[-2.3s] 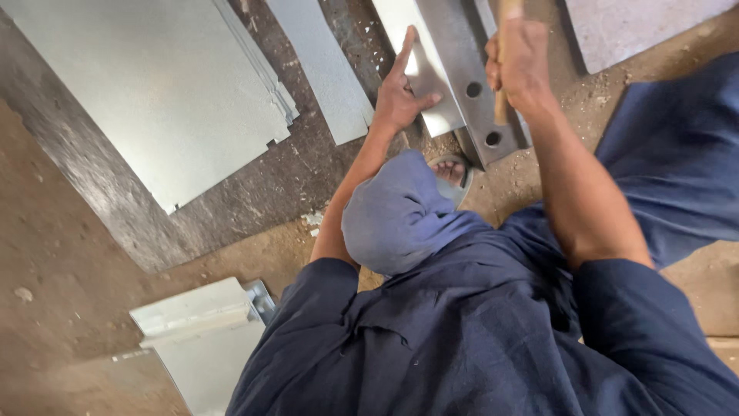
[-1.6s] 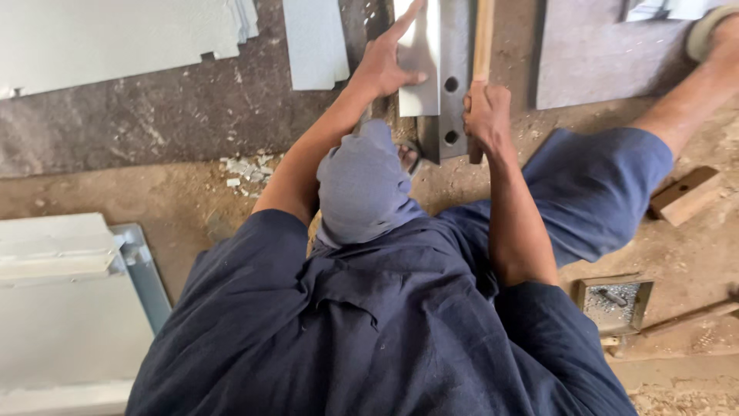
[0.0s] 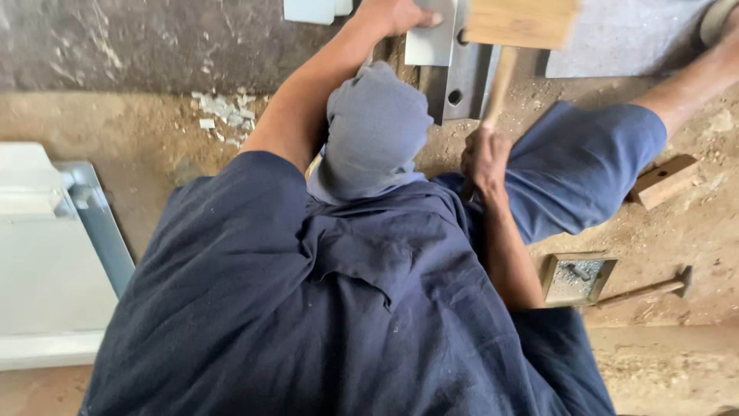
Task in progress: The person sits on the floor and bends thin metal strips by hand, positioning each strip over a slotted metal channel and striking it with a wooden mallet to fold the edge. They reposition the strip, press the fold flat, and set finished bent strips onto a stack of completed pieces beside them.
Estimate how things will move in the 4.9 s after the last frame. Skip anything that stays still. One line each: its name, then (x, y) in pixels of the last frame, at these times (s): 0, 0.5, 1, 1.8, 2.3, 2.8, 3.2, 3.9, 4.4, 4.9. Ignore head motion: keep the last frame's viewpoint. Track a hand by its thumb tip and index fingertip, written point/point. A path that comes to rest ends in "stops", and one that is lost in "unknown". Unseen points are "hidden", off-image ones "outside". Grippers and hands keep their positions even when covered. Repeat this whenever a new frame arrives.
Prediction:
wooden mallet: (508, 52) (494, 84) (568, 29) outside outside outside outside outside outside outside
long shiny metal strip: (430, 29) hidden hidden outside outside outside outside stops
right hand: (508, 123)/(488, 141) (489, 148)/(474, 164) (503, 99)/(487, 115) (448, 55)/(451, 76) (458, 64)/(460, 72) (447, 70)/(451, 75) outside/(503, 37) outside outside outside

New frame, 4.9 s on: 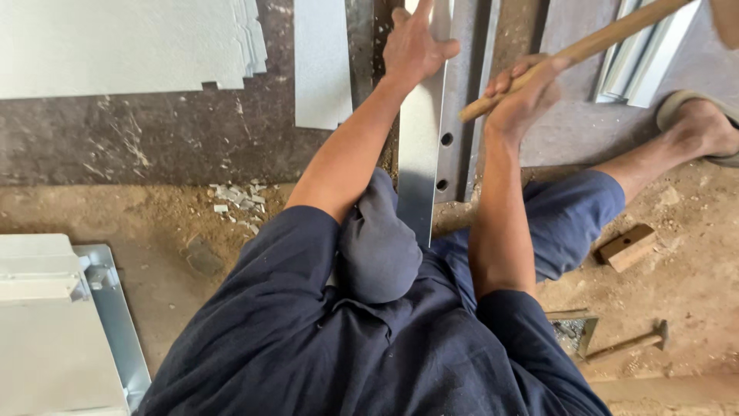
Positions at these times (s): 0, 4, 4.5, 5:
wooden mallet: (629, 25) (516, 36) (488, 63) (469, 83)
long shiny metal strip: (421, 110) (421, 112) (423, 78) (418, 36)
left hand: (452, 44)/outside (440, 38)/outside (441, 30)/outside (440, 45)/outside
right hand: (549, 66)/(513, 79) (504, 83)/(488, 108) (467, 122)/(466, 146) (433, 141)/(438, 153)

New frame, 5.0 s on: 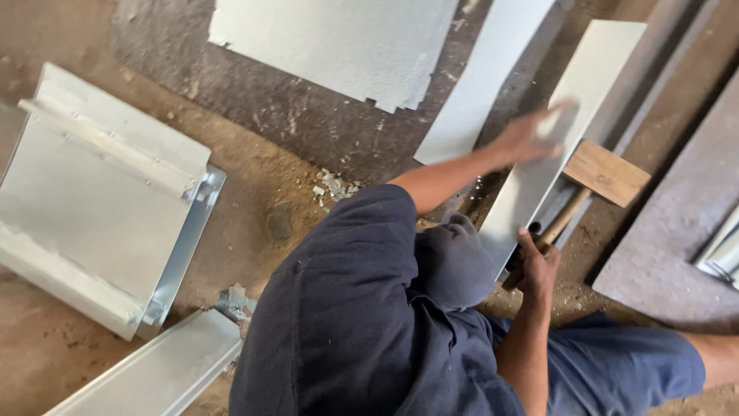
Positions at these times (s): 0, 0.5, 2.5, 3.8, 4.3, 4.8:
wooden mallet: (581, 196) (584, 190) (649, 350) (633, 339) (551, 248) (575, 279)
long shiny metal strip: (552, 141) (569, 117) (522, 210) (515, 208) (518, 203) hidden
left hand: (570, 154)/(577, 93) (549, 188)/(552, 122) (524, 191)/(523, 191) (526, 191)/(531, 183) (527, 188)/(529, 187) unknown
right hand: (524, 230)/(524, 243) (530, 220)/(528, 233) (576, 310)/(557, 298) (552, 317)/(534, 317) (529, 296)/(509, 309) (531, 298)/(509, 314)

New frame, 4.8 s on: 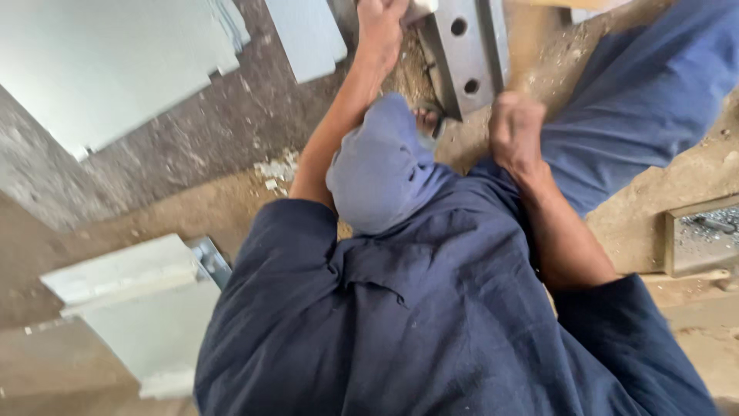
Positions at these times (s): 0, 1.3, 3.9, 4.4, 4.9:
wooden mallet: (533, 23) outside outside outside outside
right hand: (504, 88)/(499, 122) (472, 32)/(471, 66) outside outside/(480, 1) outside

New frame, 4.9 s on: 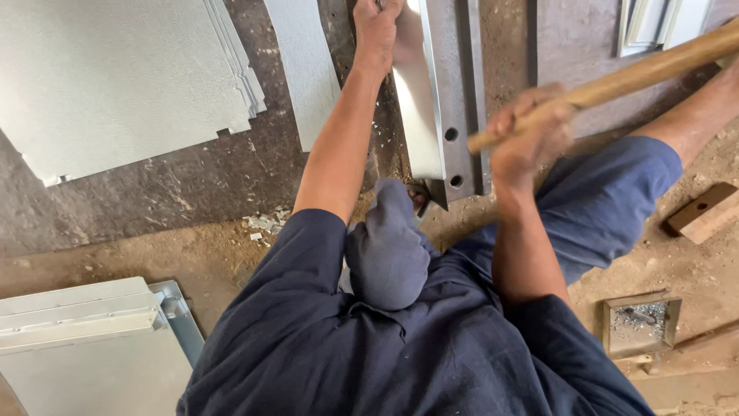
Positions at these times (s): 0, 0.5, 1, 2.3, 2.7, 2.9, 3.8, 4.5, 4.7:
wooden mallet: (670, 64) (496, 12) (471, 113) (538, 171) (468, 153) (513, 183) (504, 170) (546, 161) (505, 126)
long shiny metal strip: (415, 64) (414, 55) (420, 118) (419, 131) (415, 132) (416, 145) (417, 127) (423, 130) (419, 110)
left hand: outside outside (423, 111)/(399, 65) (419, 141)/(403, 87) (416, 140)/(399, 95) (417, 141)/(406, 110) (414, 144)/(394, 88) (423, 146)/(406, 79) (421, 149)/(404, 77)
right hand: (543, 111)/(511, 116) (482, 86)/(483, 123) (436, 149)/(452, 164) (502, 196)/(489, 201) (488, 206)/(475, 225) (481, 216)/(470, 236) (493, 228)/(477, 247) (506, 177)/(488, 195) (499, 164)/(480, 187)

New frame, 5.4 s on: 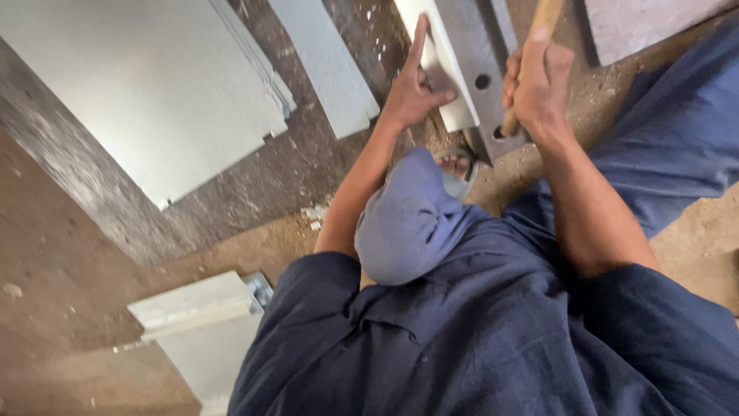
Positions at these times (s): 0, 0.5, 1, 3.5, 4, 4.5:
wooden mallet: (547, 14) outside (484, 2) outside outside outside
long shiny metal strip: (434, 46) (422, 29) (432, 48) (446, 39) (441, 37) (435, 34)
left hand: (455, 100)/(418, 18) (450, 102)/(416, 21) (435, 16)/outside outside unknown
right hand: (529, 35)/(513, 72) (489, 27)/(495, 68) (463, 97)/(482, 112) outside/(517, 22) outside (468, 62)/(500, 75)

